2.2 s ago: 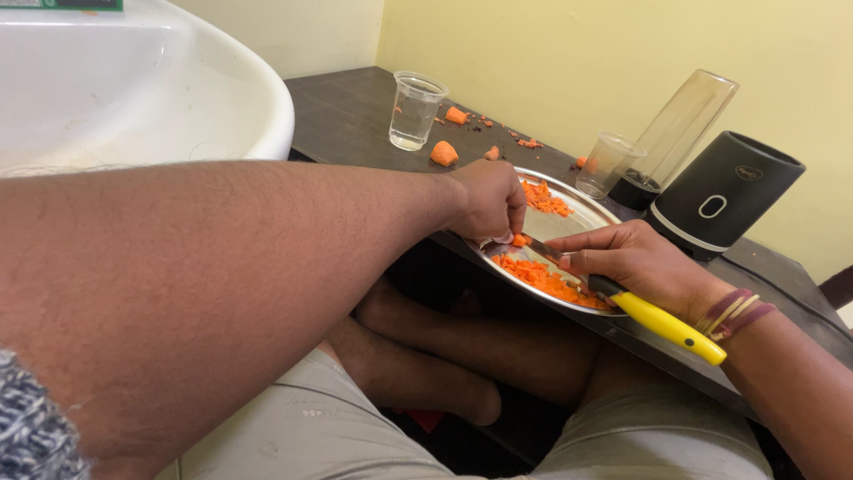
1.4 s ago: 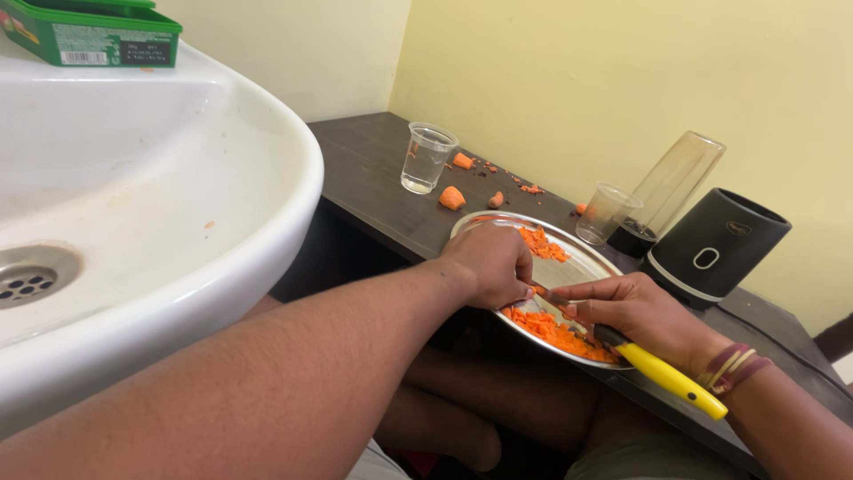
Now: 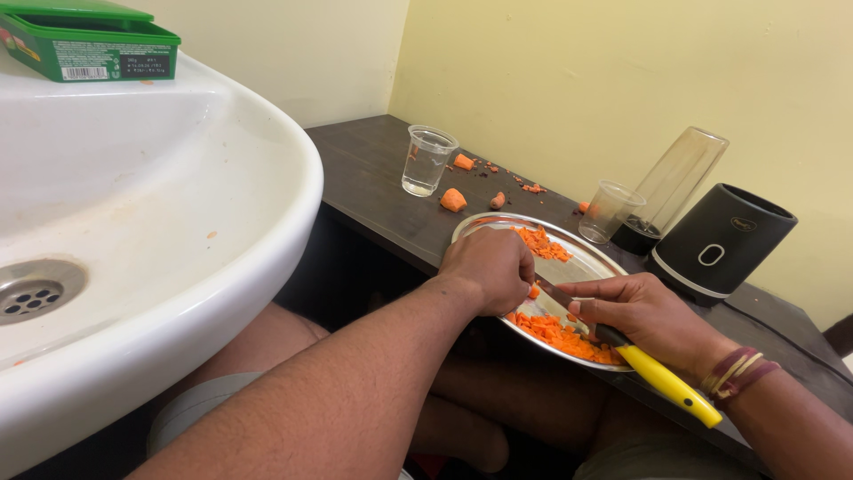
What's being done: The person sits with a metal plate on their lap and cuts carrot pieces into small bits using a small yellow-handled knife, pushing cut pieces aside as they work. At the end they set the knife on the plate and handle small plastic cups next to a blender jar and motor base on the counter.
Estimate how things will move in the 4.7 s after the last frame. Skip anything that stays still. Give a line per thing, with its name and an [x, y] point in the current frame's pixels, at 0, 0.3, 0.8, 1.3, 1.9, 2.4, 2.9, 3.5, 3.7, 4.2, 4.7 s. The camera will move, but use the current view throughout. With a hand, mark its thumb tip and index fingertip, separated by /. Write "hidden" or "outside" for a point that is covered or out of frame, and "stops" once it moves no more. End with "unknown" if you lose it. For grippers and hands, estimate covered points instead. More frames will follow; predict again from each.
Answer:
left hand: [527, 295]/[524, 291] [521, 291]/[522, 290] [521, 292]/[522, 290] [530, 300]/[527, 291] [526, 297]/[522, 293] [527, 298]/[521, 293] [527, 297]/[522, 289] [528, 293]/[526, 288] [514, 283]/[526, 276] stops

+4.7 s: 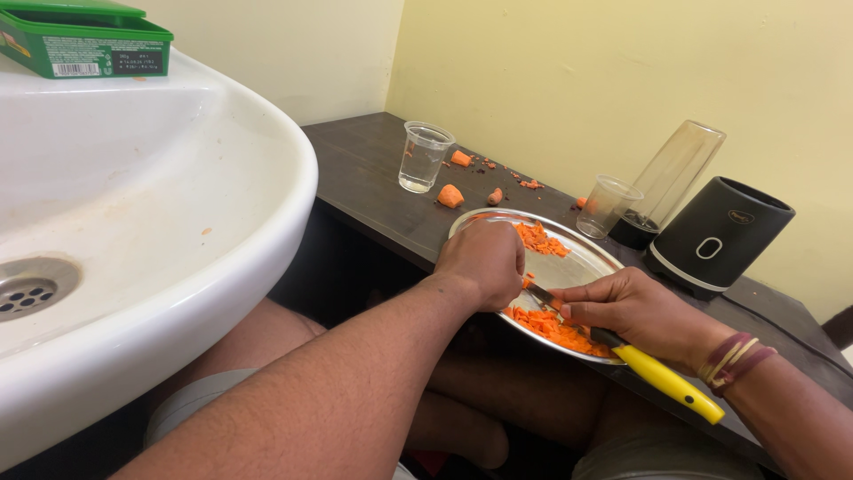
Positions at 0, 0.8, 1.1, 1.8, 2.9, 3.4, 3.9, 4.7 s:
yellow-handled knife: [608, 339] [605, 335] [604, 335] [609, 330] [607, 339] [599, 342] [563, 334] [543, 327]
small carrot piece: [525, 283] [530, 280] [529, 281] [529, 279] [527, 279] [523, 280] [495, 272] [479, 266]
left hand: [507, 280]/[514, 282] [515, 287]/[522, 280] [522, 288]/[521, 281] [508, 283]/[511, 282] [504, 282]/[514, 280] [505, 280]/[512, 280] [485, 271]/[488, 271] [468, 263]/[474, 261]
right hand: [564, 312]/[548, 301] [567, 309]/[544, 298] [563, 309]/[545, 298] [570, 302]/[549, 294] [566, 312]/[549, 299] [562, 313]/[546, 302] [530, 305]/[516, 294] [514, 299]/[499, 288]

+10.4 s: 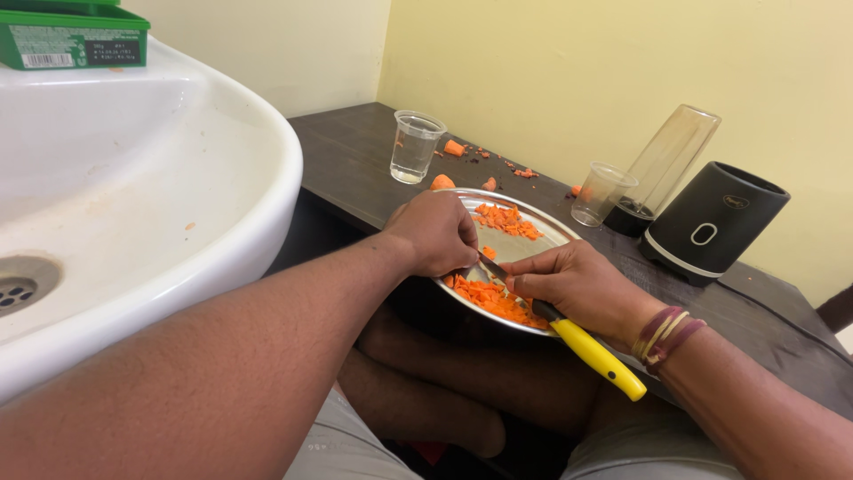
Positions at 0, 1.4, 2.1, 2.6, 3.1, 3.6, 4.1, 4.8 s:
yellow-handled knife: [548, 312] [544, 309] [555, 300] [554, 291] [554, 279] [554, 279] [553, 279] [547, 273]
left hand: [468, 262]/[468, 260] [473, 265]/[465, 259] [459, 253]/[456, 256] [464, 233]/[463, 246] [462, 233]/[473, 209] [482, 249]/[514, 223] [459, 239]/[477, 194] [436, 219]/[439, 199]
right hand: [513, 286]/[500, 276] [512, 283]/[499, 278] [524, 270]/[507, 258] [516, 256]/[512, 261] [511, 273]/[526, 265] [517, 278]/[530, 265] [524, 280]/[529, 265] [535, 269]/[525, 257]

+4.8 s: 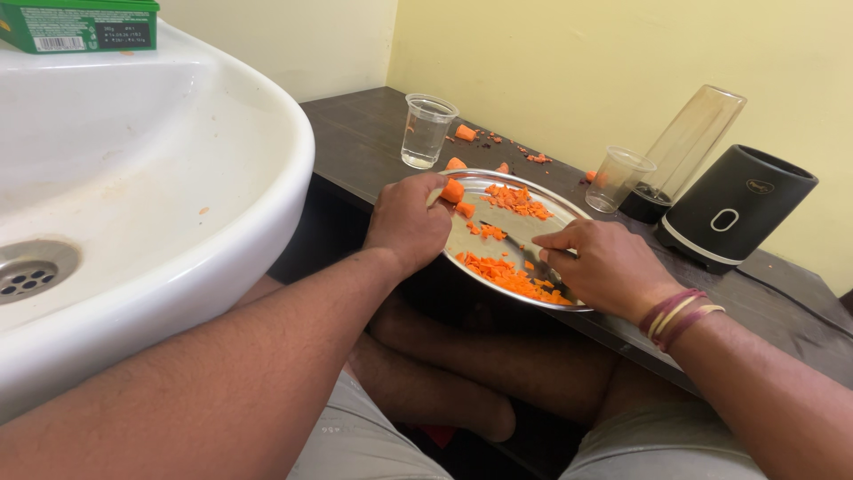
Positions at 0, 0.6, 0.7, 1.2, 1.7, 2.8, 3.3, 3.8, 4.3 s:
yellow-handled knife: [560, 261] [559, 267] [559, 267] [585, 258] [584, 276] [559, 271] [556, 267] [642, 254] [641, 251]
right hand: [548, 257]/[537, 245] [539, 271]/[516, 255] [542, 272]/[516, 256] [574, 256]/[571, 253] [566, 274]/[564, 269] [531, 274]/[523, 260] [529, 268]/[521, 258] [629, 252]/[629, 251] [647, 247]/[620, 238]

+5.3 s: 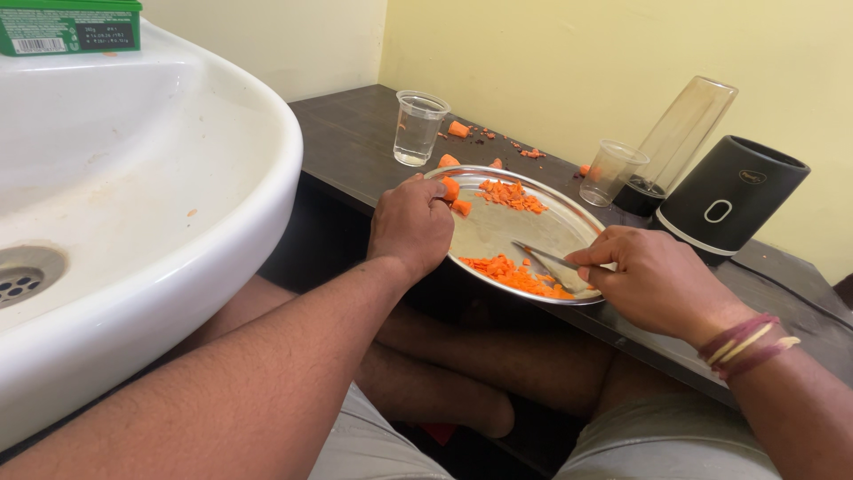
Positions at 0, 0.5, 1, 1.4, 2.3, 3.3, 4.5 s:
yellow-handled knife: [593, 272] [578, 272] [594, 280] [586, 255] [536, 182] hidden [500, 215]
round metal plate: [521, 236] [522, 235] [519, 236] [524, 239] [524, 239] [525, 241] [548, 232]
left hand: [431, 199]/[449, 192] [433, 198]/[453, 193] [440, 205]/[444, 185] [456, 171]/[459, 159] [514, 215]/[519, 209] [479, 201]/[467, 206] [468, 188]/[458, 186]
right hand: [587, 270]/[566, 256] [561, 273]/[553, 259] [573, 255]/[566, 251] [578, 227]/[569, 233] [610, 202]/[602, 202] [602, 244]/[604, 236] [636, 241]/[639, 229]

